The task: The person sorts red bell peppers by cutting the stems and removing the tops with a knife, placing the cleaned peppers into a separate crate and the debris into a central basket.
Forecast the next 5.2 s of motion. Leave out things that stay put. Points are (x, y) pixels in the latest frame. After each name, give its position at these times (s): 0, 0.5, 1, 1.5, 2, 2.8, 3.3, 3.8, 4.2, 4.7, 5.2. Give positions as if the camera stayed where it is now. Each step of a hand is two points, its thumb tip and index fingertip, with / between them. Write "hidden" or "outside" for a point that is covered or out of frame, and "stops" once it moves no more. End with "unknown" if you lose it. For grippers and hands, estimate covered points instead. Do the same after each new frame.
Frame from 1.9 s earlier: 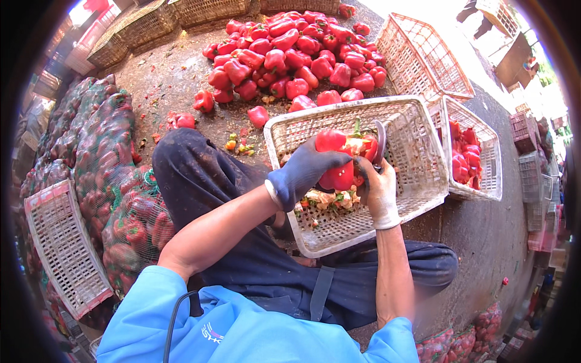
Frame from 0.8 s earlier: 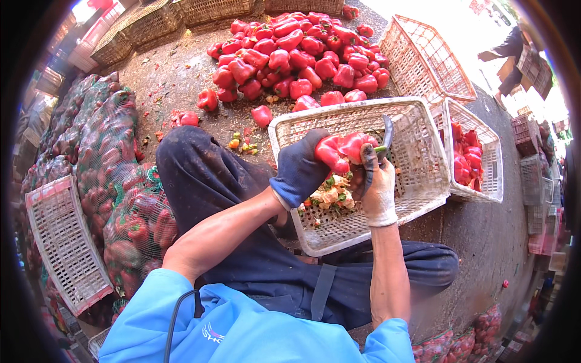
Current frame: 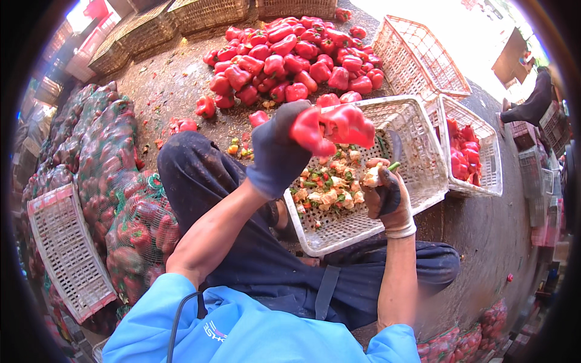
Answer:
curved knife: (396, 152) (398, 160) (404, 163) (390, 173) (364, 177) (375, 166) (373, 143) (372, 157) (359, 162) (343, 180) (376, 153)
red bell pepper: (332, 128) (375, 131) (329, 128) (480, 101) hidden hidden hidden hidden hidden hidden hidden
red bell pepper: (296, 93) (296, 93) (296, 93) (296, 93) (296, 93) (299, 99) (344, 143) (342, 161) (339, 150) (323, 137) (339, 155)
left hand: (328, 136)/(316, 113) (370, 120)/(367, 119) (323, 122)/(321, 117) (435, 52)/(423, 51) (307, 112)/(296, 107) (301, 93)/(297, 96) (350, 137)/(346, 114) (343, 161)/(335, 135) (341, 159)/(333, 130) (326, 135)/(313, 117) (338, 154)/(327, 131)
right hand: (383, 167)/(370, 164) (382, 167)/(368, 163) (384, 171)/(380, 166) (372, 175)/(370, 180) (351, 186)/(353, 182) (361, 169)/(356, 174) (367, 149)/(353, 148) (359, 165)/(357, 161) (352, 179)/(356, 148) (338, 194)/(339, 179) (351, 164)/(359, 144)

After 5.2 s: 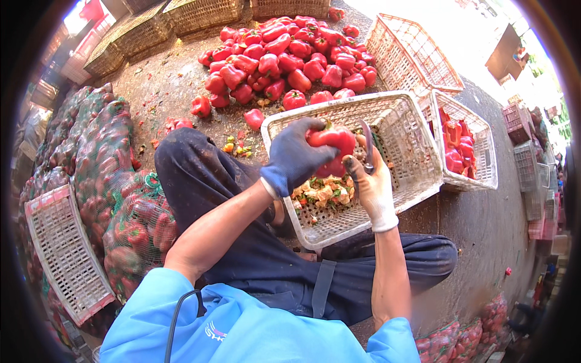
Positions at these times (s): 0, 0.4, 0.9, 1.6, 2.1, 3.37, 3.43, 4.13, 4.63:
curved knife: (369, 147) (374, 144) (398, 143) (396, 148) (359, 144) (352, 148) (362, 145) (383, 141) (396, 149)
red bell pepper: (332, 150) (336, 170) (348, 167) (342, 162) (343, 165) (325, 165) (328, 163) (322, 160) (328, 204)
left hand: (331, 149)/(319, 127) (335, 167)/(334, 144) (335, 158)/(334, 137) (331, 163)/(333, 136) (333, 183)/(349, 155) (334, 142)/(327, 146) (335, 139)/(330, 143) (319, 135)/(323, 136) (340, 192)/(345, 183)
right hand: (344, 158)/(351, 139) (347, 163)/(348, 146) (363, 162)/(363, 148) (371, 155)/(375, 146) (347, 164)/(345, 159) (329, 163)/(335, 154) (332, 160)/(334, 155) (376, 145)/(361, 166) (381, 144)/(374, 155)

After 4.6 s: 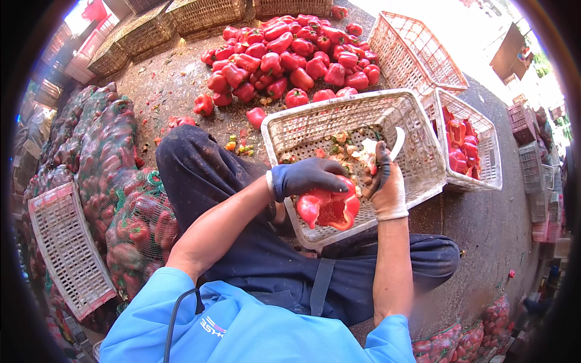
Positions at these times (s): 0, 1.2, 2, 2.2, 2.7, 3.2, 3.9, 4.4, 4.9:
curved knife: (397, 146) (376, 147) (383, 145) (383, 149) (421, 156) (367, 157) (373, 159) (408, 170) (425, 159)
red bell pepper: (328, 202) (329, 197) (304, 194) (301, 194) (314, 176) (323, 173) (340, 174) (362, 190) (467, 104)
left hand: (340, 190)/(345, 181) (344, 169)/(352, 163) (329, 146)/(339, 152) (323, 148)/(337, 151) (319, 159)/(331, 159) (328, 173)/(340, 158) (337, 158)/(347, 164) (334, 212)/(339, 214) (475, 79)/(462, 91)
right hand: (381, 142)/(374, 153) (357, 162)/(354, 154) (367, 162)/(361, 149) (369, 159)/(364, 159) (413, 162)/(411, 159) (352, 181)/(370, 148) (348, 175)/(354, 163) (394, 189)/(395, 175) (509, 155)/(508, 160)

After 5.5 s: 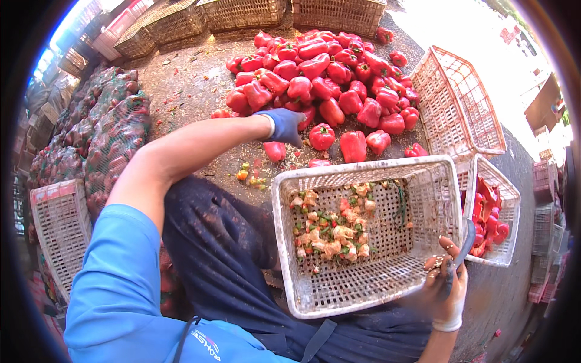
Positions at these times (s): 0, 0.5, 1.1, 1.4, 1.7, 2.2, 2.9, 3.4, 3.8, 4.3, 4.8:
curved knife: (466, 245) (417, 240) (425, 227) (392, 210) (396, 229) (392, 232) (362, 222) (384, 225) (395, 227) (421, 226) (425, 234)
red bell pepper: (321, 137) (322, 133) (334, 116) (354, 216) (360, 232) (351, 235) (345, 226) (338, 214) (347, 237) (362, 242) (363, 258)
left hand: (297, 146)/(297, 123) (327, 142)/(319, 126) (333, 115)/(337, 100) (343, 220)/(373, 187) (359, 230)/(366, 197) (356, 246)/(353, 209) (354, 232)/(347, 199) (342, 216)/(331, 189) (347, 241)/(348, 210) (348, 253)/(355, 217) (345, 264)/(358, 228)
right hand: (449, 255)/(439, 244) (401, 252)/(395, 250) (409, 233)/(396, 229) (383, 221)/(366, 217) (381, 235)/(372, 224) (370, 241)/(371, 229) (350, 236)/(372, 210) (352, 241)/(371, 215) (361, 242)/(374, 216) (398, 232)/(387, 241) (401, 246)/(397, 241)

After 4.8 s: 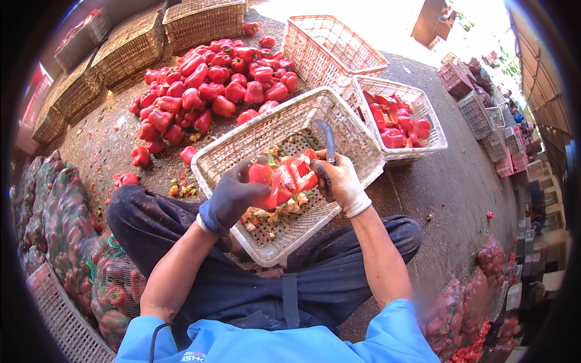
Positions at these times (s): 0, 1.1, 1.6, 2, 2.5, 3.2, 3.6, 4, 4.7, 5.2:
curved knife: (329, 142) (293, 154) (299, 147) (319, 141) (326, 148) (335, 154) (316, 156) (312, 154) (305, 174) (304, 171)
red bell pepper: (283, 180) (272, 176) (269, 175) (257, 172) (258, 177) hidden hidden hidden hidden hidden
left hand: (267, 186)/(269, 161) (274, 185)/(268, 157) (274, 184)/(262, 157) (256, 168)/(255, 165) (251, 166)/(260, 166) (308, 166)/(301, 166) (295, 175)/(282, 174) (285, 173)/(280, 174) (254, 125)/(248, 122) (249, 121)/(238, 123)
right hand: (314, 160)/(311, 161) (278, 170)/(283, 175) (288, 168)/(283, 166) (309, 161)/(302, 166) (317, 154)/(304, 169) (319, 158)/(311, 169) (305, 166)/(301, 172) (305, 167)/(300, 176) (296, 188)/(297, 181) (292, 183)/(287, 186)

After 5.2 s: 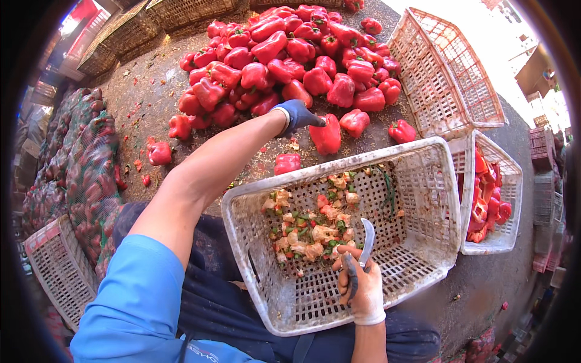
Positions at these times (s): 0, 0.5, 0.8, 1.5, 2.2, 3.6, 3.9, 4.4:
curved knife: (367, 243) (365, 240) (369, 239) (365, 230) (368, 251) (372, 227) (377, 231) (378, 245)
red bell pepper: (326, 134) (329, 133) (316, 98) (273, 338) (276, 341) (284, 329) (283, 337) (282, 349)
left hand: (324, 128)/(308, 121) (326, 131)/(316, 121) (323, 95)/(315, 83) (319, 237)/(316, 176) (312, 269)/(304, 208) (301, 254)/(300, 205) (293, 271)/(315, 228) (308, 266)/(307, 217)
right hand: (347, 255)/(340, 250) (346, 251)/(337, 248) (349, 252)/(342, 245) (330, 251)/(343, 212) (332, 268)/(349, 234) (337, 247)/(340, 232) (354, 252)/(348, 251) (337, 261)/(361, 228)

